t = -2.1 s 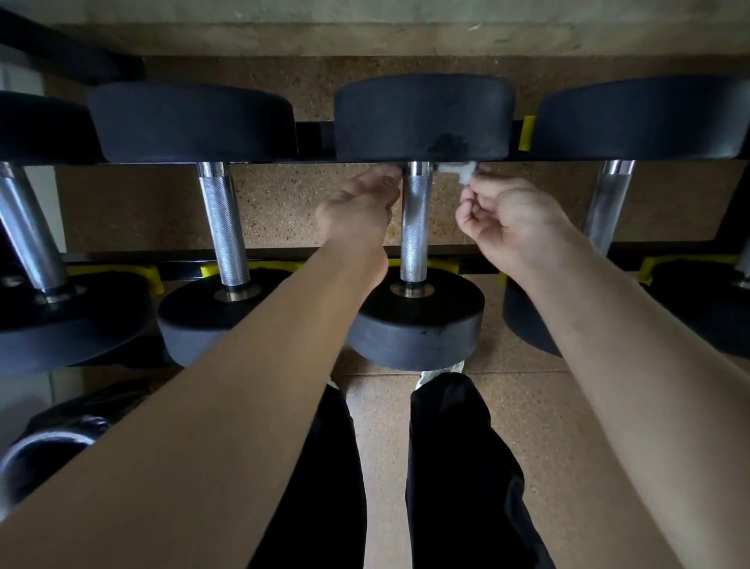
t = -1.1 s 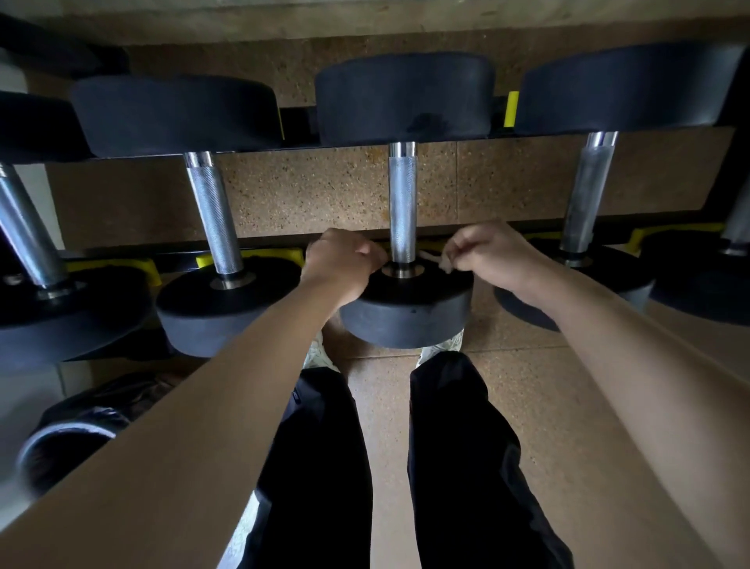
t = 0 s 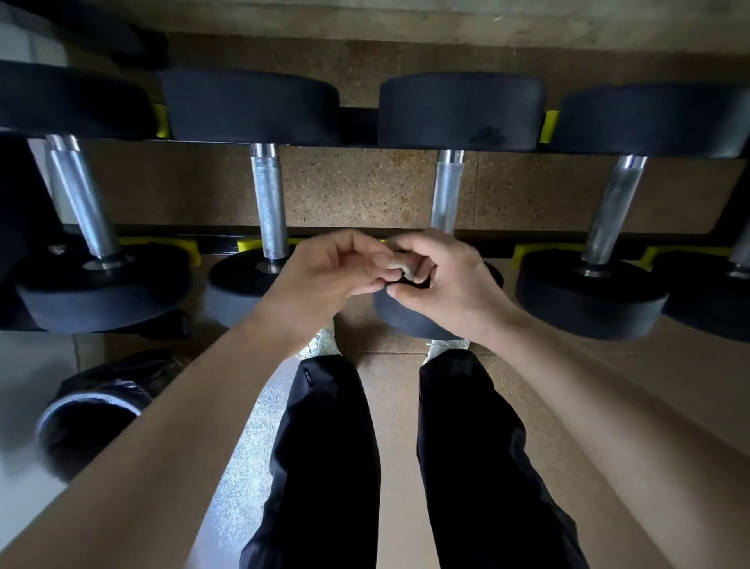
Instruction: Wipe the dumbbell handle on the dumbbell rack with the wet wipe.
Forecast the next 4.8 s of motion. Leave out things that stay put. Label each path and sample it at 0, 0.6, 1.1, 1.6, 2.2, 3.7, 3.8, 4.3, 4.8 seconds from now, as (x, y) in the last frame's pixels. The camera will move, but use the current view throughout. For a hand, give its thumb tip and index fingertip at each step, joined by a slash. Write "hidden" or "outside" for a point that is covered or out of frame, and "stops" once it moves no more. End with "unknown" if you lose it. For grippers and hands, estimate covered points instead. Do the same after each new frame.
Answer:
small white wet wipe: (402, 266) (257, 245) (255, 219) (269, 152) (259, 150) (272, 220) (266, 229) (270, 261) (259, 266)
left hand: (388, 263)/(388, 260) (243, 252)/(243, 239) (242, 215)/(237, 217) (252, 147)/(248, 164) (248, 155)/(244, 158) (251, 219)/(243, 226) (247, 222)/(238, 229) (250, 249)/(239, 241) (242, 255)/(235, 253)
right hand: (395, 287)/(390, 252) (271, 243)/(271, 231) (257, 227)/(259, 212) (293, 153)/(289, 156) (271, 153)/(274, 150) (288, 225)/(289, 221) (275, 237)/(277, 231) (283, 269)/(285, 263) (275, 273)/(272, 271)

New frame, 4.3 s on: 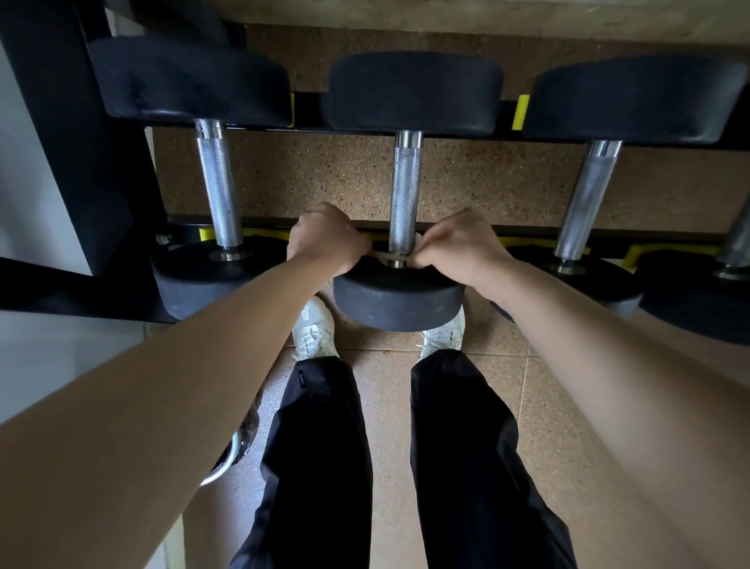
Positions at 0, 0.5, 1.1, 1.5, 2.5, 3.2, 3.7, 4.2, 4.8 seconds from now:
small white wet wipe: (390, 256) (386, 260) (431, 193) (427, 198) (418, 210) (413, 258) (387, 267) (308, 250) (205, 201)
left hand: (367, 243)/(351, 235) (364, 249)/(358, 247) (373, 185)/(389, 182) (380, 151)/(375, 150) (377, 206)/(381, 204) (385, 250)/(388, 253) (374, 258)/(388, 244) (310, 233)/(313, 227) (197, 209)/(200, 196)
right hand: (409, 264)/(412, 258) (407, 268)/(405, 266) (437, 189)/(439, 174) (418, 154)/(423, 141) (422, 219)/(421, 213) (426, 266)/(419, 263) (394, 274)/(388, 271) (313, 220)/(314, 214) (210, 209)/(205, 201)

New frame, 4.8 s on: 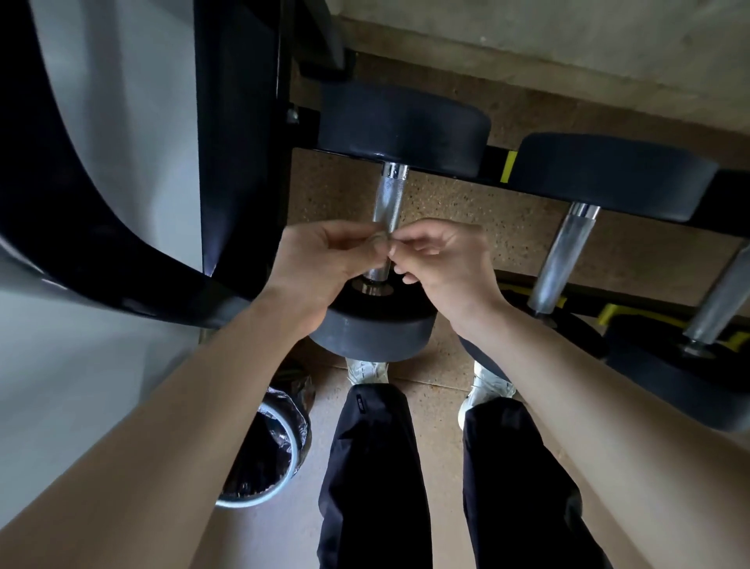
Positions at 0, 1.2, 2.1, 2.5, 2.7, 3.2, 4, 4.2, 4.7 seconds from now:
small white wet wipe: (388, 241) (387, 267) (398, 242) (400, 258) (396, 211) (398, 196) (382, 176) (388, 169) (410, 179)
left hand: (387, 249)/(379, 234) (395, 249)/(384, 254) (356, 242)/(370, 223) (359, 236)/(366, 221) (404, 241)/(396, 212) (380, 189)/(388, 184) (351, 175)/(361, 182) (369, 173)/(378, 178) (356, 191)/(368, 176)
right hand: (388, 248)/(389, 241) (388, 271)/(392, 244) (399, 240)/(400, 229) (408, 252)/(408, 250) (403, 216)/(405, 198) (399, 186)/(398, 183) (391, 185)/(401, 177) (409, 193)/(412, 182) (402, 182)/(404, 180)

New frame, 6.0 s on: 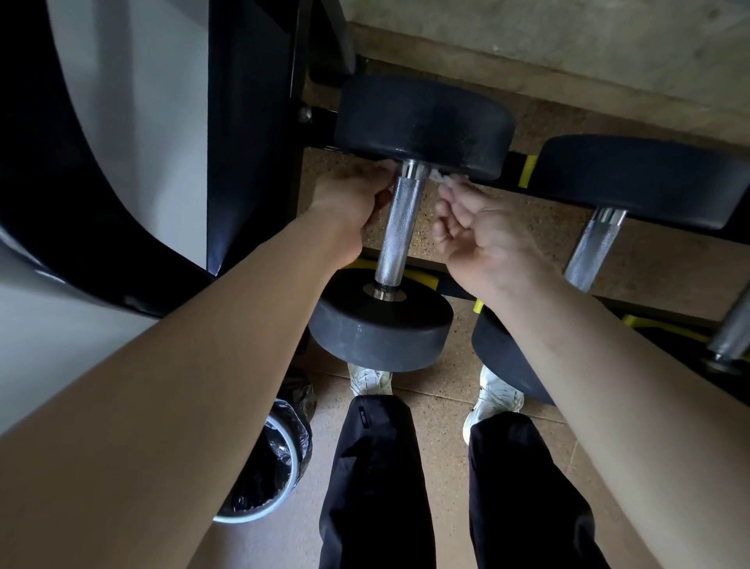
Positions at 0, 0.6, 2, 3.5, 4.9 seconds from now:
small white wet wipe: (443, 177) (422, 232) (393, 258) (391, 292) (394, 204)
left hand: (391, 174)/(391, 175) (376, 228)/(381, 233) (387, 237)/(397, 242) (380, 289)/(376, 287) (363, 185)/(361, 194)
right hand: (443, 183)/(444, 182) (437, 245)/(436, 240) (386, 290)/(378, 267) (401, 290)/(417, 298) (419, 204)/(420, 216)

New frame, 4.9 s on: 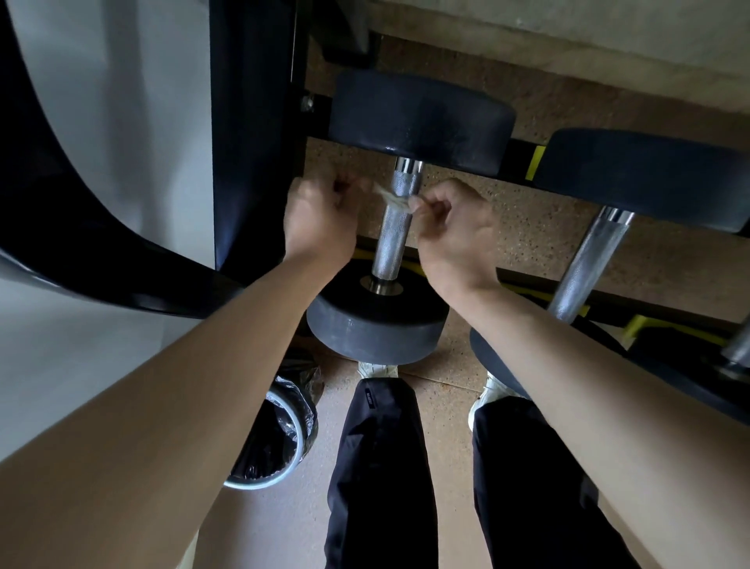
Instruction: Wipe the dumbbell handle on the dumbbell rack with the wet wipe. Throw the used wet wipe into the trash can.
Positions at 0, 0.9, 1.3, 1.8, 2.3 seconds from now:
small white wet wipe: (393, 198) (407, 273) (470, 381) outside outside
left hand: (361, 178)/(360, 188) (377, 262)/(373, 268) (448, 378)/(449, 383) outside outside
right hand: (417, 198)/(419, 210) (432, 274)/(434, 287) (490, 381)/(485, 353) (492, 559)/(475, 545) outside

